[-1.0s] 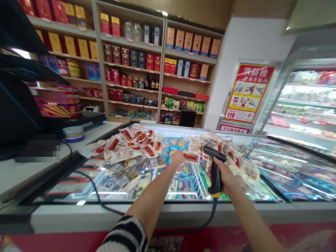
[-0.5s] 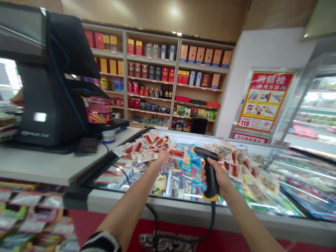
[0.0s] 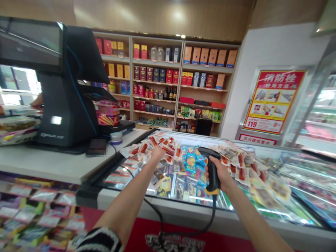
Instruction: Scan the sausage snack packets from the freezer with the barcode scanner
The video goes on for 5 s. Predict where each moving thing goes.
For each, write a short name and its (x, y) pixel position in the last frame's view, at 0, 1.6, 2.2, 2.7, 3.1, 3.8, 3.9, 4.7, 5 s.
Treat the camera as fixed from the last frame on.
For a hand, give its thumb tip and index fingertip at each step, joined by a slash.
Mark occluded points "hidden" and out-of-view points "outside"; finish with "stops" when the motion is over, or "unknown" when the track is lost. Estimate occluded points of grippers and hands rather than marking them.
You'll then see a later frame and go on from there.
black and yellow barcode scanner: (212, 170) (183, 156) (172, 161) (169, 162) (177, 164) (158, 156) (153, 156) (165, 159) (165, 159)
pale snack packet with white back: hidden (210, 154) (213, 152) (200, 156) (200, 156) (194, 155) (189, 156) (175, 160) (175, 160)
red sausage snack packet: hidden hidden hidden hidden hidden hidden hidden (223, 158) (212, 157)
left hand: (165, 148)/(162, 147) (183, 152)/(188, 156) (174, 154)/(174, 161) (172, 153)/(174, 160) (180, 155)/(181, 162) (162, 149)/(162, 157) (157, 149)/(156, 155) (169, 151)/(170, 159) (169, 151)/(169, 160)
right hand: (210, 158)/(209, 164) (185, 149)/(182, 152) (210, 159)/(215, 158) (201, 159)/(202, 158) (201, 159)/(201, 158) (195, 158)/(197, 159) (189, 158)/(192, 159) (222, 160)/(227, 159) (213, 162)/(215, 156)

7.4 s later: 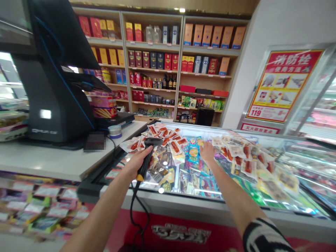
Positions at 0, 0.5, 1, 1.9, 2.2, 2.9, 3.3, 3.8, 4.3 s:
black and yellow barcode scanner: (147, 156) (167, 156) (166, 157) (171, 157) (170, 154) (147, 153) (164, 153) (170, 154) (167, 156)
clear snack packet with dark contents: hidden (207, 154) (198, 148) (204, 146) (204, 146) (179, 144) hidden hidden hidden
red sausage snack packet: hidden hidden hidden hidden hidden hidden hidden (220, 152) (198, 154)
left hand: (153, 148)/(153, 155) (172, 149)/(171, 157) (172, 149)/(171, 157) (175, 148)/(178, 155) (174, 145)/(177, 153) (152, 144)/(153, 150) (168, 145)/(168, 153) (175, 147)/(174, 154) (172, 147)/(172, 157)
right hand: (201, 146)/(202, 143) (206, 152)/(210, 151) (200, 151)/(202, 145) (207, 149)/(207, 146) (208, 149)/(207, 146) (184, 141)/(181, 138) (206, 148)/(205, 144) (217, 155)/(216, 155) (198, 155)/(200, 152)

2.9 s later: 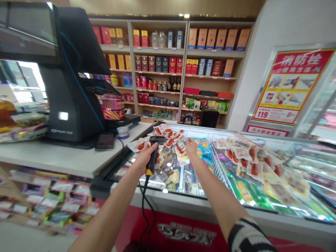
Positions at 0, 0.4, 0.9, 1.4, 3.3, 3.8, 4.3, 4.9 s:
black and yellow barcode scanner: (154, 152) (170, 153) (176, 154) (173, 156) (173, 155) (179, 157) (176, 158) (173, 158)
red sausage snack packet: hidden hidden (224, 152) (203, 154) (190, 151) stops
white-backed sausage snack packet: hidden hidden hidden hidden hidden (241, 151) (224, 146) (203, 141)
left hand: (158, 144)/(159, 150) (174, 145)/(174, 152) (181, 147)/(180, 154) (178, 147)/(178, 157) (179, 149)/(178, 156) (186, 151)/(184, 157) (182, 151)/(181, 157) (178, 150)/(177, 157)
right hand: (188, 141)/(186, 139) (210, 149)/(210, 145) (222, 156)/(221, 156) (202, 156)/(204, 152) (207, 146)/(211, 143) (240, 154)/(244, 153) unknown

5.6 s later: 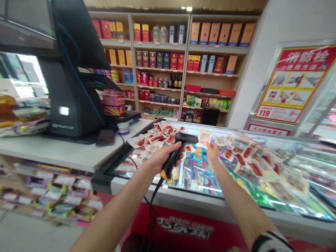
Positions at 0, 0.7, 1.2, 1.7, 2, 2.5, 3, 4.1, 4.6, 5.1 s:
black and yellow barcode scanner: (177, 152) (179, 151) (178, 152) (176, 152) (171, 150) (162, 150) (171, 150) (174, 155) (172, 153) (157, 151)
white-backed sausage snack packet: (205, 138) (206, 138) (207, 138) (207, 138) (204, 139) (191, 145) hidden hidden hidden hidden
red sausage snack packet: hidden hidden hidden hidden (227, 153) (227, 153) (227, 153) (206, 148) (206, 146) (184, 141)
left hand: (180, 144)/(184, 152) (182, 144)/(186, 151) (181, 144)/(185, 152) (181, 146)/(183, 152) (174, 143)/(176, 151) (167, 143)/(168, 152) (175, 144)/(176, 151) (180, 148)/(180, 154) (179, 146)/(178, 154) (163, 144)/(162, 151)
right hand: (207, 143)/(208, 145) (207, 143)/(208, 146) (209, 143)/(209, 146) (210, 143)/(210, 146) (207, 143)/(206, 146) (193, 145)/(193, 143) (194, 142)/(197, 138) (209, 152)/(208, 145) (209, 150)/(208, 143) (186, 145)/(185, 138)

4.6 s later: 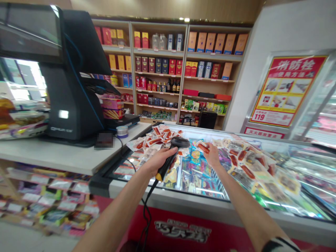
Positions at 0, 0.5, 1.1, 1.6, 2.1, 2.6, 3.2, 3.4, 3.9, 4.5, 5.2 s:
black and yellow barcode scanner: (171, 155) (155, 152) (174, 154) (176, 154) (170, 154) (168, 155) (168, 155) (167, 154) (167, 154) (163, 151) (159, 153)
red sausage snack packet: (203, 148) (182, 144) hidden hidden hidden hidden hidden hidden hidden hidden hidden
red sausage snack packet: hidden hidden (234, 153) (218, 155) (199, 148) (196, 146) (198, 145) (199, 145) (200, 143) (198, 143) (182, 148)
left hand: (177, 148)/(176, 155) (162, 146)/(160, 153) (180, 148)/(178, 155) (183, 148)/(180, 154) (176, 148)/(175, 156) (174, 149)/(172, 156) (174, 148)/(173, 155) (173, 147)/(173, 154) (173, 147)/(173, 154) (169, 144)/(168, 152) (166, 147)/(165, 154)
right hand: (206, 152)/(205, 145) (184, 148)/(184, 141) (225, 157)/(228, 155) (216, 157)/(219, 157) (199, 151)/(200, 147) (198, 149)/(198, 143) (200, 147)/(201, 142) (200, 147)/(201, 142) (201, 147)/(203, 142) (200, 146)/(202, 141) (196, 153)/(195, 147)

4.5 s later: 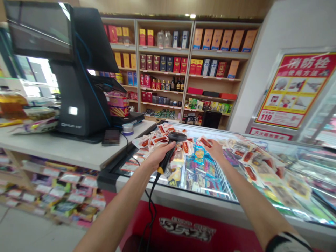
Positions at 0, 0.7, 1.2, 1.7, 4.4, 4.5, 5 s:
black and yellow barcode scanner: (170, 149) (165, 151) (183, 154) (177, 157) (176, 154) (174, 154) (179, 156)
red sausage snack packet: (205, 142) (189, 147) hidden hidden hidden hidden hidden
brown snack packet with white back: hidden hidden (231, 169) (205, 145) hidden hidden (206, 139)
left hand: (175, 143)/(175, 151) (172, 146)/(171, 152) (191, 150)/(188, 155) (184, 151)/(181, 157) (182, 147)/(180, 154) (181, 147)/(180, 155) (185, 149)/(185, 155)
right hand: (205, 145)/(207, 141) (200, 152)/(200, 147) (228, 173)/(229, 167) (211, 142)/(209, 140) unknown

